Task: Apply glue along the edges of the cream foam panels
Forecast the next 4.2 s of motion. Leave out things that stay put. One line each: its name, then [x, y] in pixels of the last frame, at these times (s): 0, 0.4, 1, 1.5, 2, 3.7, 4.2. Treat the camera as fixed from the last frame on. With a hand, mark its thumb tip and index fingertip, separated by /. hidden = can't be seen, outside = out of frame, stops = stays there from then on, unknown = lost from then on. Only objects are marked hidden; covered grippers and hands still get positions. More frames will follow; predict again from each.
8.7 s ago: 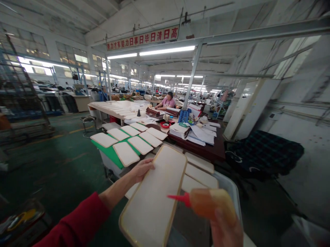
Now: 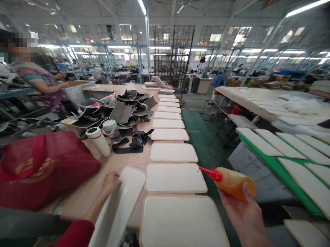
amber glue squeeze bottle with red nozzle: [233, 183] [210, 172] [145, 179] [145, 177] [146, 177] hidden hidden
cream foam panel with rounded corners: [118, 208] [115, 223] [109, 225] [107, 227] [107, 227] outside hidden
left hand: [122, 180]/[120, 177] [119, 185]/[117, 185] [109, 183]/[108, 182] [107, 185]/[109, 181] [109, 184]/[106, 185] [248, 223]/[221, 201] unknown
right hand: [244, 180]/[237, 175] [217, 167]/[212, 161] [146, 175]/[151, 171] [146, 173]/[150, 170] [148, 172]/[151, 169] unknown

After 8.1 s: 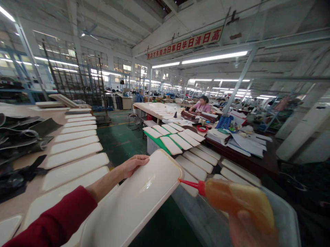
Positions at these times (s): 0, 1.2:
left hand: [151, 161]/[153, 163] [142, 160]/[140, 163]

